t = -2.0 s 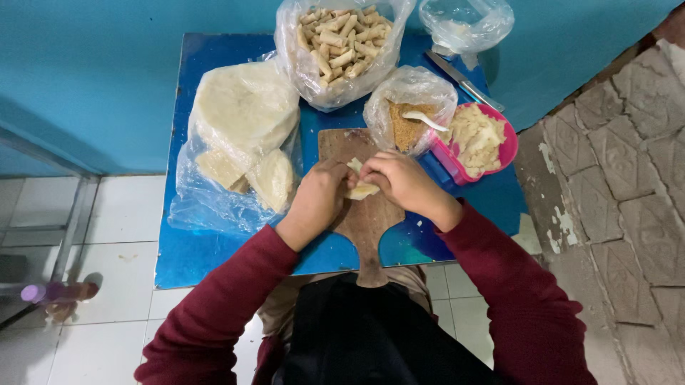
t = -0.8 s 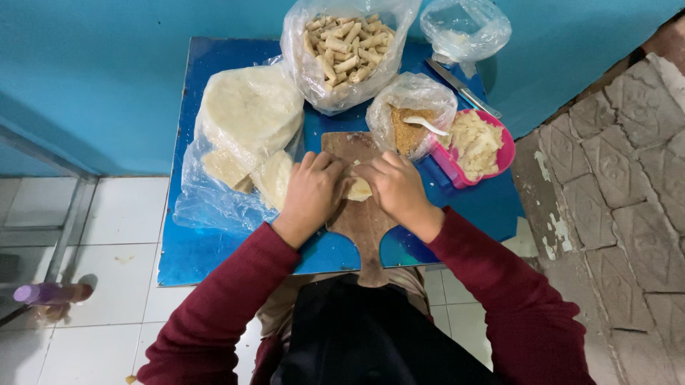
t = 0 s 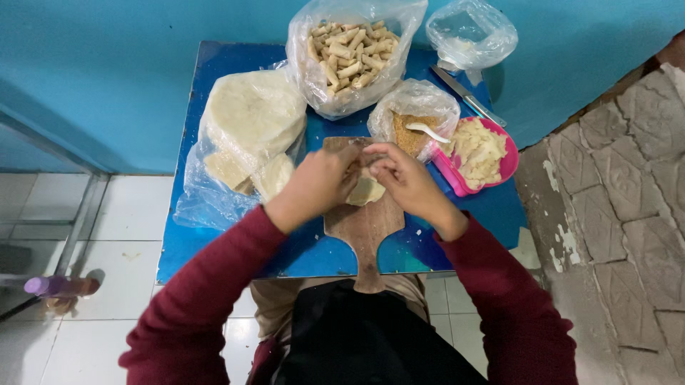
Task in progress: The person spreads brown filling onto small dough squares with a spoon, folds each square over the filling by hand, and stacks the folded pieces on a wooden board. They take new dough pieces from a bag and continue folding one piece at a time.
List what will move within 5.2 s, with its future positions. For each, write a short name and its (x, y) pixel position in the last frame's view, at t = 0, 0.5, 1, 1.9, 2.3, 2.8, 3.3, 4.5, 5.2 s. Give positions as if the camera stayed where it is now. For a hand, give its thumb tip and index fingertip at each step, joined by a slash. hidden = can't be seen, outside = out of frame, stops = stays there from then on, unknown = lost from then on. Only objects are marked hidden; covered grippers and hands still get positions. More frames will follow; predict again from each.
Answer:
white plastic spoon: (425, 129) (440, 132) (436, 122) (444, 123) (430, 125) (393, 159) (369, 178) (421, 124) (421, 124)
small dough wrapper: (365, 190) (365, 190) (365, 190) (365, 190) (353, 187) stops
left hand: (356, 173)/(355, 164) (341, 45)/(346, 17) (345, 23)/(328, 3) (361, 146)/(356, 142) (330, 186)/(329, 177) (331, 186)/(328, 177) (332, 186)/(328, 177) (338, 181)/(338, 168) (341, 185)/(337, 172)
right hand: (374, 169)/(368, 150) (440, 148)/(456, 125) (444, 130)/(447, 123) (469, 115)/(460, 113) (450, 114)/(443, 113) (415, 149)/(408, 146) (390, 174)/(383, 171) (363, 189)/(370, 185) (362, 190)/(366, 182)

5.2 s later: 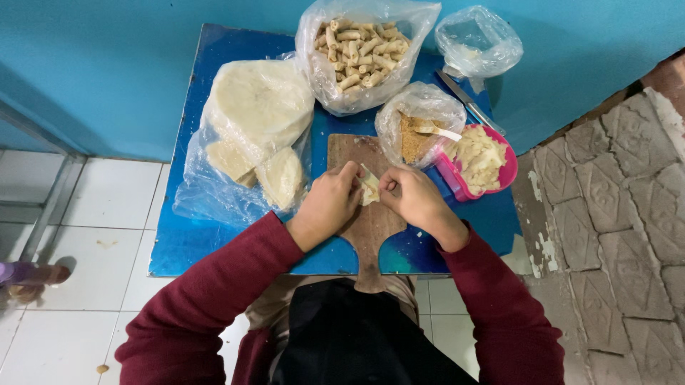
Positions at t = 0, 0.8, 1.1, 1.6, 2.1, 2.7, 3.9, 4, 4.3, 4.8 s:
left hand: (361, 189)/(359, 175) (362, 189)/(359, 179) (366, 194)/(367, 185) (367, 192)/(360, 188) (368, 190)/(362, 183) (362, 182)/(359, 176) (361, 189)/(354, 180) (358, 185)/(354, 179) (355, 176)/(356, 176) (354, 174)/(359, 162)
right hand: (380, 194)/(384, 186) (386, 180)/(384, 165) (385, 182)/(384, 170) (373, 189)/(373, 183) (378, 183)/(378, 180) (371, 184)/(380, 173) (371, 190)/(375, 181) (370, 184)/(373, 179) (371, 175)/(370, 171) (374, 176)/(368, 171)

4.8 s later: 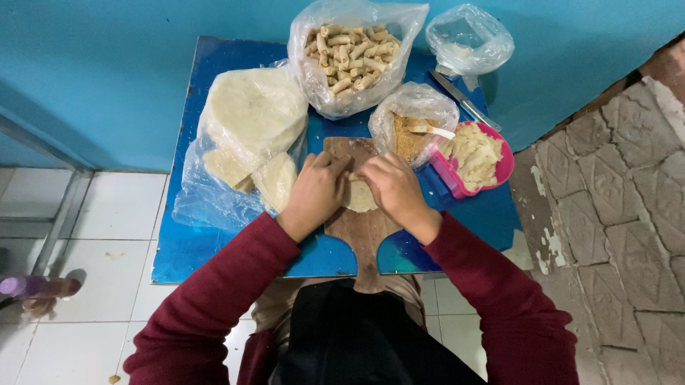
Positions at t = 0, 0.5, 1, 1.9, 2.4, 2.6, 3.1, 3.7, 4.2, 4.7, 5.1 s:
white plastic spoon: (431, 129) (431, 129) (427, 126) (419, 119) (419, 117) (424, 117) (433, 117) (440, 115) (424, 138) (381, 183) (364, 193)
small dough wrapper: (354, 176) (358, 162) hidden hidden hidden hidden hidden hidden hidden hidden hidden
small dough wrapper: (361, 196) (361, 196) (343, 184) (349, 182) (352, 183) (359, 185) (360, 183) (362, 180) (344, 189) (349, 193) (338, 194)
left hand: (346, 176)/(350, 164) (347, 183)/(349, 146) (336, 178)/(337, 162) (363, 208)/(362, 195) (357, 190)/(356, 181) (358, 187)/(355, 180) (348, 179)/(337, 169) (348, 189)/(336, 180) (340, 188)/(331, 176) stops
right hand: (364, 177)/(358, 172) (365, 166)/(360, 153) (376, 114)/(376, 107) (425, 118)/(438, 111) (427, 115)/(423, 112) (432, 114)/(425, 112) (451, 102)/(445, 105) (465, 99)/(455, 99) (455, 122)/(446, 125) (404, 175)/(395, 174) (391, 208)/(375, 201)

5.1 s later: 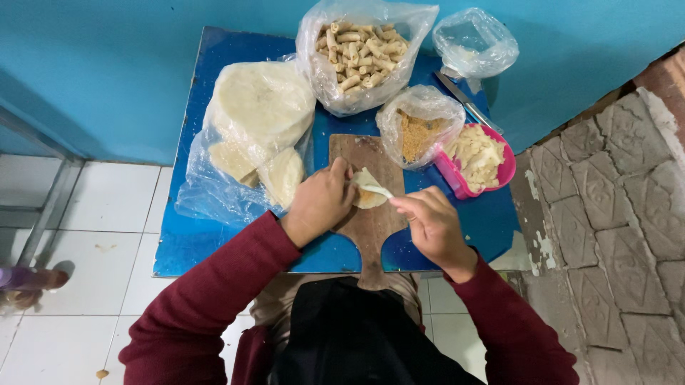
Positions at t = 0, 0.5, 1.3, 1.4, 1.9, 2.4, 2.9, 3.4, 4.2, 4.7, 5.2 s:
white plastic spoon: (378, 191) (416, 141) stops
left hand: (354, 182)/(346, 174) (355, 184)/(353, 167) (355, 187)/(355, 166) (355, 185)/(354, 166) (350, 185)/(348, 167) (344, 183)/(341, 167) (347, 185)/(346, 169) (361, 178)/(364, 165) (359, 193)/(361, 188) (362, 189)/(360, 183) (361, 184)/(361, 180)
right hand: (409, 206)/(395, 198) (441, 142)/(456, 108) (464, 180)/(469, 174) (454, 185)/(463, 171) (390, 183)/(357, 167) (383, 185)/(349, 174) (402, 189)/(373, 175) (386, 190)/(389, 188) (374, 191)/(373, 186) (374, 194)/(380, 189) (380, 183)/(371, 181)

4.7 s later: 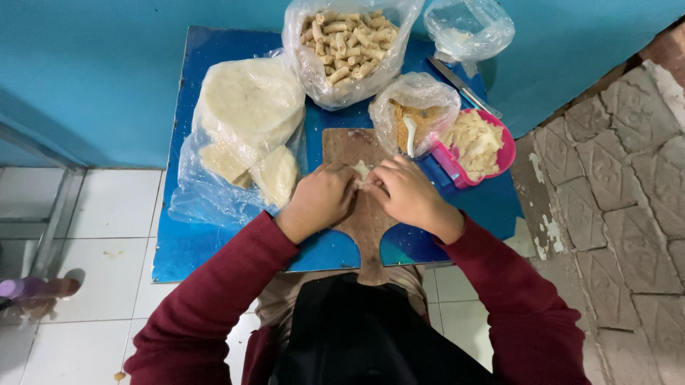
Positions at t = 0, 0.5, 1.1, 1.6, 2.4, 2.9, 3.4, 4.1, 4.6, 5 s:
small dough wrapper: (361, 176) (361, 179) (359, 175) (357, 171) (355, 166) (374, 165) hidden hidden hidden hidden
left hand: (356, 185)/(353, 179) (354, 180)/(354, 176) (351, 178)/(349, 172) (348, 173)/(350, 169) (342, 172)/(349, 162) (361, 170)/(359, 161) (369, 72)/(371, 21) (263, 213)/(261, 206) (234, 222)/(233, 219) (232, 206)/(235, 187)
right hand: (368, 189)/(374, 184) (374, 178)/(364, 177) (366, 176)/(370, 172) (366, 172)/(365, 172) (372, 176)/(361, 166) (387, 165)/(379, 146) (428, 163)/(433, 141) (371, 247)/(367, 191) (375, 249)/(372, 200) (372, 248)/(369, 201)

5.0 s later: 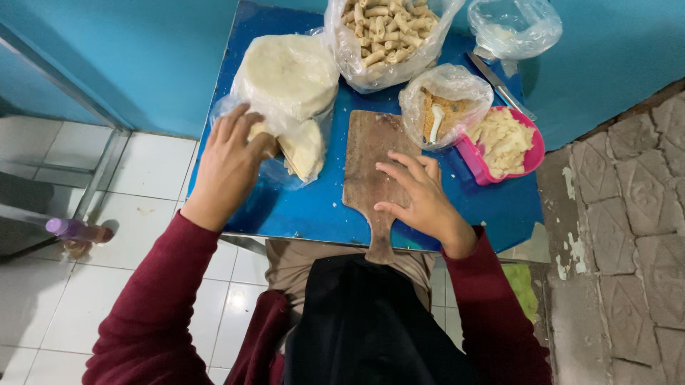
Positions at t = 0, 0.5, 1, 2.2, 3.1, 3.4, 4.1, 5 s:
small stack of dough wrappers: hidden hidden hidden (253, 193) (366, 124) (360, 123) (357, 111) (363, 114)
left hand: (265, 153)/(270, 135) (253, 138)/(255, 131) (245, 124)/(241, 118) (250, 161)/(260, 173) (350, 114)/(367, 110) (344, 111)/(365, 106) (348, 116)/(365, 100) (360, 120)/(372, 101)
right hand: (377, 210)/(379, 167) (373, 205)/(376, 164) (373, 207)/(376, 166) (363, 230)/(352, 196) (350, 259)/(335, 238) (370, 176)/(389, 135) (357, 134)/(354, 115) (387, 94)/(385, 99)

